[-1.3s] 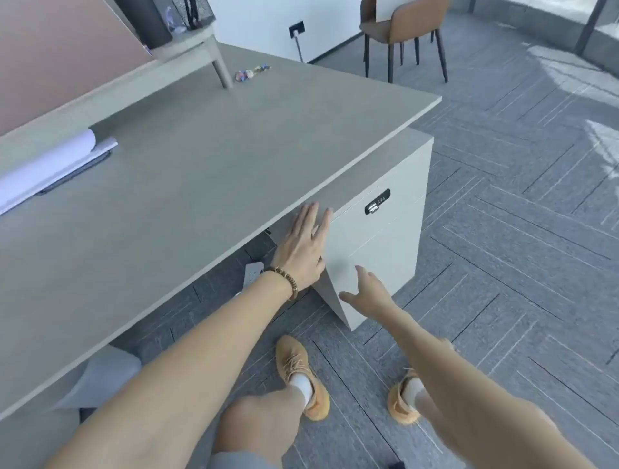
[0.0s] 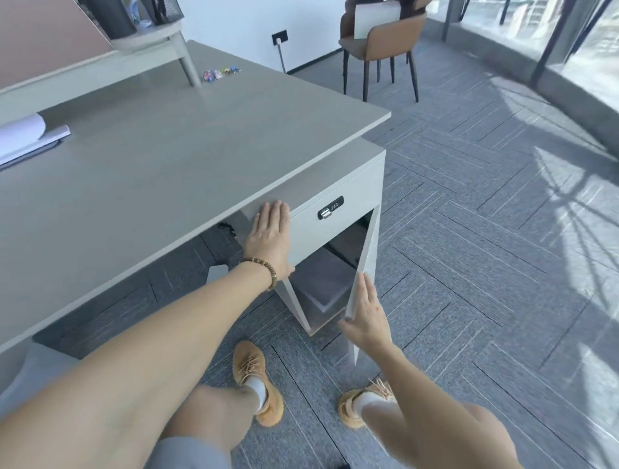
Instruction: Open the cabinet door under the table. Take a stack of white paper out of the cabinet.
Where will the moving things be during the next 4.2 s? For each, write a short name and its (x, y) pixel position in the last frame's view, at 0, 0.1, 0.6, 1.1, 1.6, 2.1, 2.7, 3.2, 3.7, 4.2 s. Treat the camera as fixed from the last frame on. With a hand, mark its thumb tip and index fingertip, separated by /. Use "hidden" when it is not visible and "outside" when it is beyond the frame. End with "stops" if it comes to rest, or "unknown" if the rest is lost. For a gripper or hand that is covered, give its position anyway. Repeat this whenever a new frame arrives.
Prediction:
grey cabinet door: (364, 278) (372, 283) (412, 277) (432, 271) (443, 283) stops
stack of white paper: (323, 277) (323, 277) (323, 277) (323, 277) (323, 277) (323, 277) (326, 273) (329, 286) (330, 290) (338, 299)
left hand: (293, 266)/(281, 202) (299, 270)/(282, 205) (308, 266)/(282, 212) (308, 263)/(283, 214) (335, 294)/(316, 277) (338, 301)/(322, 297) (336, 298)/(309, 295) (341, 318)/(313, 315) (332, 313)/(314, 323) (342, 324)/(335, 328)
right hand: (344, 320)/(360, 271) (368, 325)/(373, 273) (414, 284)/(448, 258) (422, 274)/(454, 242) (365, 287)/(372, 272) (348, 286)/(358, 278) (346, 288)/(353, 278) (356, 308)/(367, 298) (360, 303)/(363, 300) (363, 313)/(365, 309)

